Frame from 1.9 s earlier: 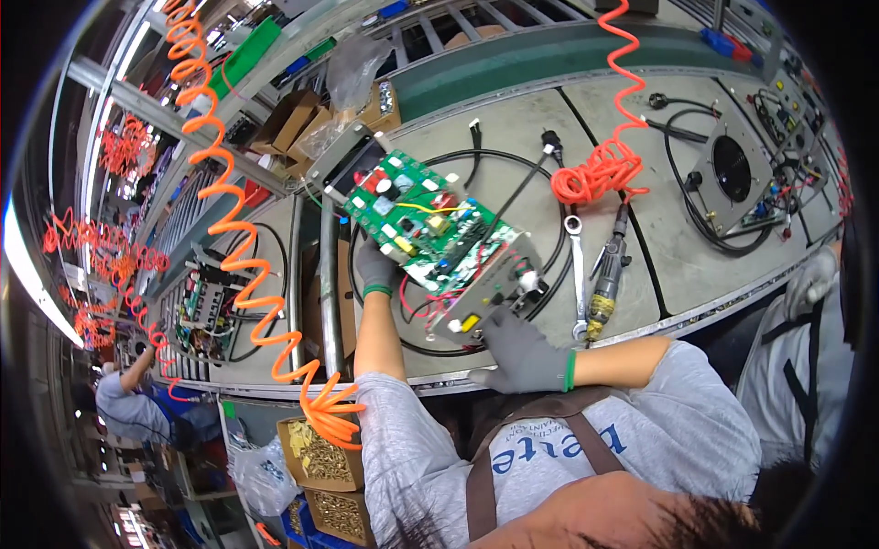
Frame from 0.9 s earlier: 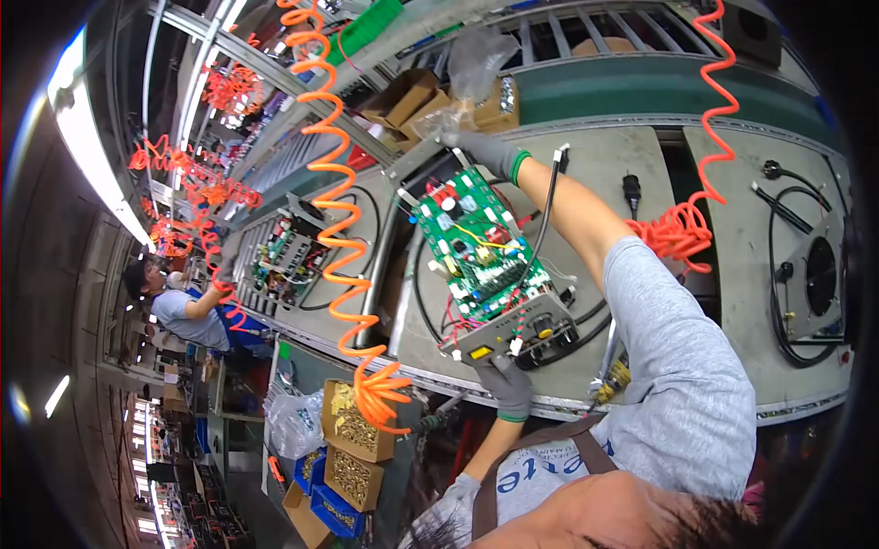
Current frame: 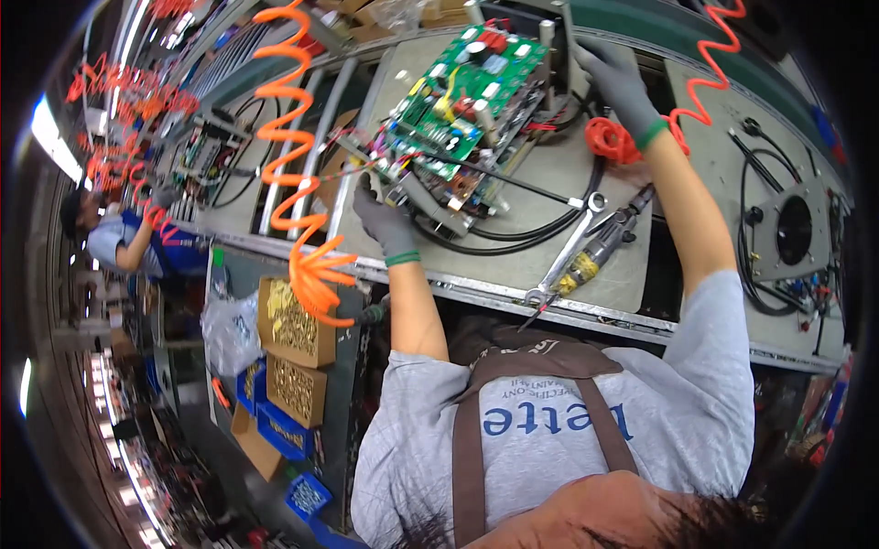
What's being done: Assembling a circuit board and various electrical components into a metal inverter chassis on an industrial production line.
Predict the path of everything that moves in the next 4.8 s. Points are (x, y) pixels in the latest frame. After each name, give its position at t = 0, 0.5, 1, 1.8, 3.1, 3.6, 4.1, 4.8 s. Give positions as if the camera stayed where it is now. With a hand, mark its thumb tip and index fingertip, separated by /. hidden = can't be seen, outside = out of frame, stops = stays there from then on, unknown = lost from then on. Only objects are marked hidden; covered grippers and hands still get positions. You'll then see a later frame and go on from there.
metal inverter chassis with green circuit board: (464, 121) (437, 118) (437, 118) (437, 118) (440, 103) (436, 106) stops
left hand: (382, 192)/(359, 185) (412, 329)/(402, 323) (242, 355)/(237, 350) (232, 331)/(231, 332) (404, 221)/(407, 218) (430, 228)/(424, 230) (429, 235)/(424, 220) (427, 217)/(429, 216)
right hand: (569, 49)/(565, 36) (528, 241)/(511, 227) (505, 211)/(485, 184) (494, 223)/(479, 195) (467, 247)/(457, 230) (473, 227)/(469, 212) (461, 229)/(450, 212) (450, 237)/(443, 222)

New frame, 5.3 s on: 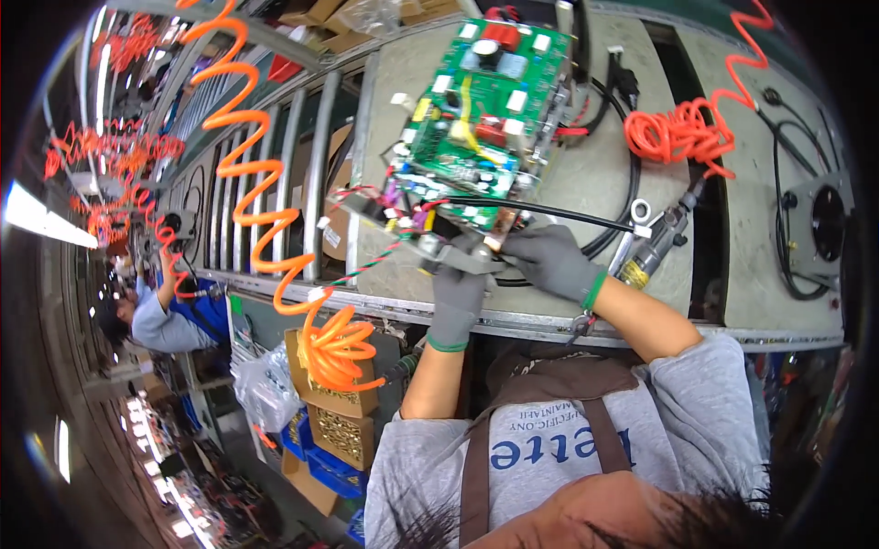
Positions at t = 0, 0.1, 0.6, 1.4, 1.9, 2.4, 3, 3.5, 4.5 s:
metal inverter chassis with green circuit board: (474, 135) (492, 136) (607, 140) (555, 129) (560, 137) (551, 143) (543, 147) (550, 146) (542, 155)
left hand: (486, 249)/(484, 238) (511, 269)/(508, 251) (601, 282)/(594, 279) (546, 266)/(554, 261) (559, 275)/(561, 267) (557, 283)/(557, 274) (554, 289)/(551, 274) (559, 286)/(556, 286) (547, 291)/(548, 285)
right hand: (514, 262)/(500, 247) (533, 265)/(521, 254) (635, 274)/(627, 247) (568, 271)/(556, 256) (579, 273)/(572, 265) (578, 278)/(569, 267) (579, 275)/(570, 265) (583, 277)/(573, 267) (582, 286)/(565, 266)

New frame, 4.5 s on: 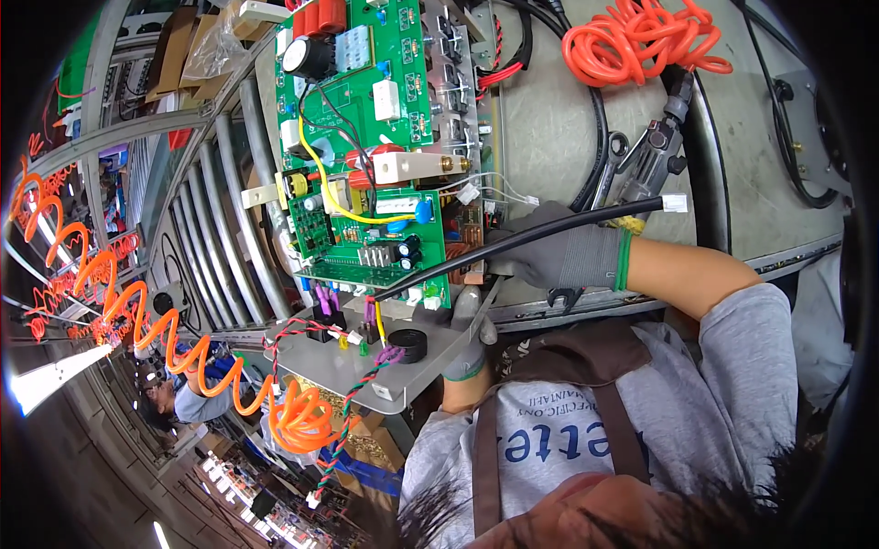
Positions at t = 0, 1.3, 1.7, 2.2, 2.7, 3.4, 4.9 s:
left hand: (467, 290)/(469, 280) (459, 290)/(459, 281) (459, 291)/(466, 282) (460, 289)/(467, 299) (450, 297)/(449, 284) (453, 296)/(450, 280) (484, 301)/(451, 276)
right hand: (513, 266)/(486, 250) (493, 273)/(503, 257) (507, 270)/(503, 254) (489, 264)/(487, 251) (498, 270)/(490, 257) (482, 281)/(494, 261) (500, 268)/(492, 254)

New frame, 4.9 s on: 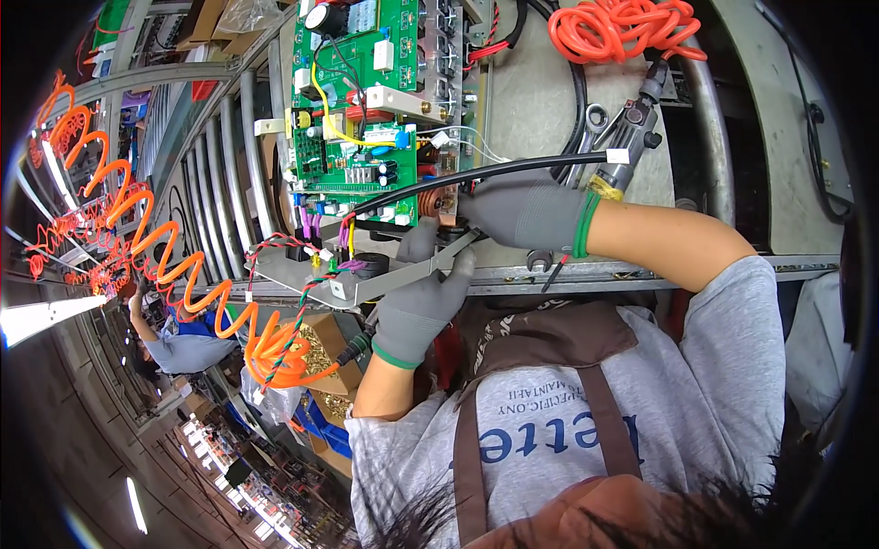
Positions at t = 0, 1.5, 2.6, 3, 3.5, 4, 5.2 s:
metal inverter chassis with green circuit board: (371, 117) (361, 125) (368, 121) (376, 123) (371, 128) (371, 135) (360, 145)
left hand: (464, 251)/(435, 221) (474, 246)/(442, 216) (468, 253)/(438, 220) (429, 248)/(425, 247) (418, 263)/(403, 235) (431, 247)/(435, 237) (449, 245)/(440, 225)
right hand: (483, 223)/(478, 211) (478, 187)/(467, 173) (485, 219)/(481, 212) (489, 219)/(485, 209) (492, 218)/(490, 213) (489, 222)/(480, 203) (487, 230)/(464, 214)

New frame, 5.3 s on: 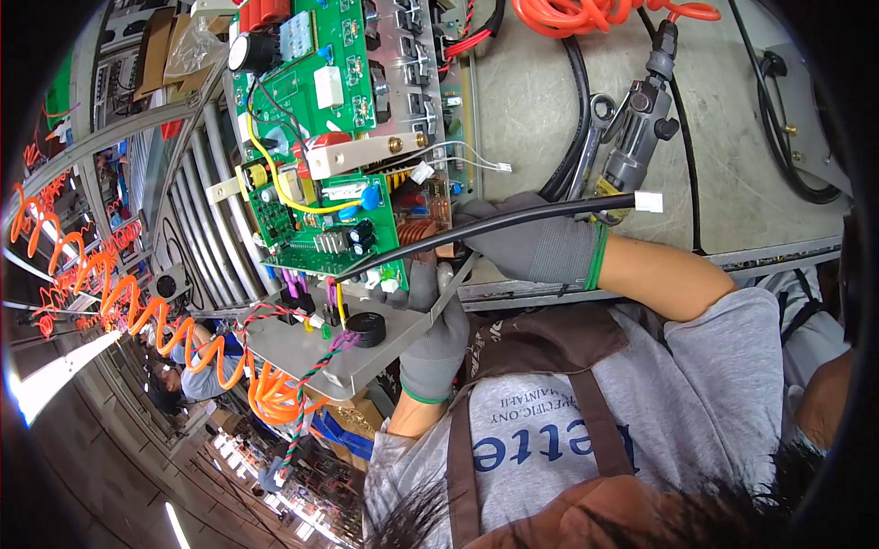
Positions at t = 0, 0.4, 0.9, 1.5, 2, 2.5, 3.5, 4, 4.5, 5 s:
metal inverter chassis with green circuit board: (330, 167) (329, 155) (346, 143) (350, 148) (354, 149) (340, 151) (328, 176) (317, 173) (314, 177) (323, 175)
left hand: (446, 271)/(435, 251) (445, 270)/(439, 244) (445, 271)/(433, 246) (440, 272)/(427, 250) (438, 270)/(436, 261) (443, 260)/(427, 254) (443, 263)/(428, 256) (440, 254)/(424, 259) (428, 260)/(417, 254) (430, 256)/(420, 250)
right hand: (486, 240)/(461, 228) (492, 240)/(454, 220) (492, 237)/(465, 234) (476, 229)/(470, 225) (470, 237)/(460, 227) (466, 246)/(450, 232) (475, 246)/(446, 241) (463, 242)/(444, 236) (454, 240)/(447, 236) (465, 243)/(437, 245)

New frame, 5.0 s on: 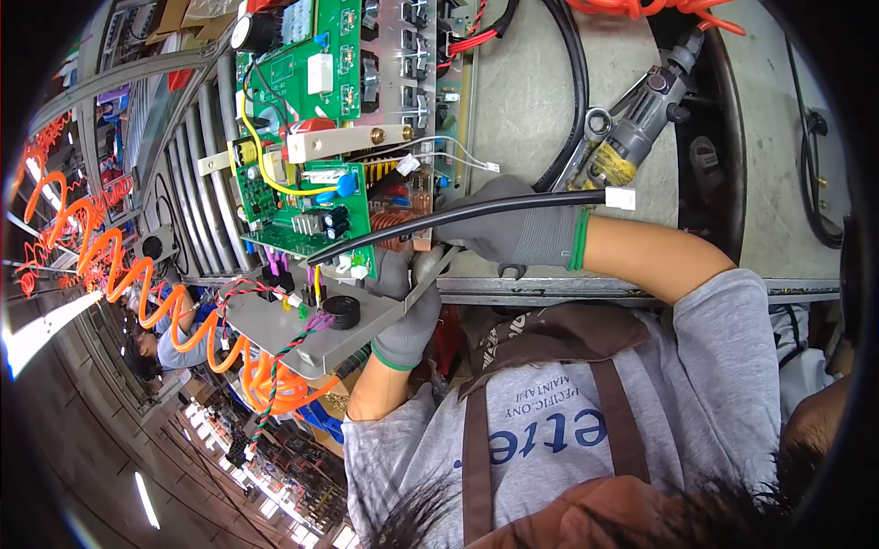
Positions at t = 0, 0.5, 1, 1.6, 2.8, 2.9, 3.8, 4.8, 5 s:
metal inverter chassis with green circuit board: (319, 151) (326, 136) (333, 114) (337, 130) (333, 130) (334, 128) (326, 139) (335, 133) (342, 134)
right hand: (460, 240)/(431, 239) (450, 234)/(435, 222) (439, 227)/(451, 225) (449, 218)/(463, 215) (442, 222)/(451, 214) (445, 222)/(454, 213) (452, 239)/(464, 226) (450, 234)/(455, 226) (452, 236)/(470, 225)

